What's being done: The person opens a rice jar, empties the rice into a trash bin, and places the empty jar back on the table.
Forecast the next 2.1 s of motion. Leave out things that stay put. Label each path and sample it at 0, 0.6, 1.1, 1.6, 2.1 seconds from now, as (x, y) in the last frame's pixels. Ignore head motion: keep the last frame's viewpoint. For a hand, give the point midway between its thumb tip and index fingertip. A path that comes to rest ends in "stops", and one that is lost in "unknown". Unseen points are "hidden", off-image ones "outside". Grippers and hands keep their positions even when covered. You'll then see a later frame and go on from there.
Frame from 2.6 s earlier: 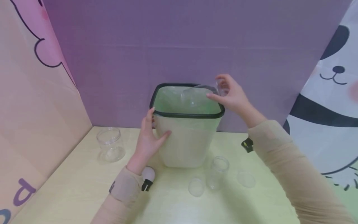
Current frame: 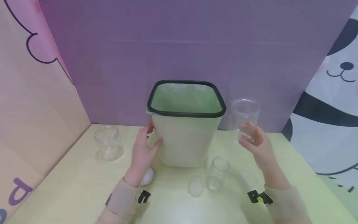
clear plastic rice jar: hidden (252, 142) (258, 153) (267, 159) (267, 161)

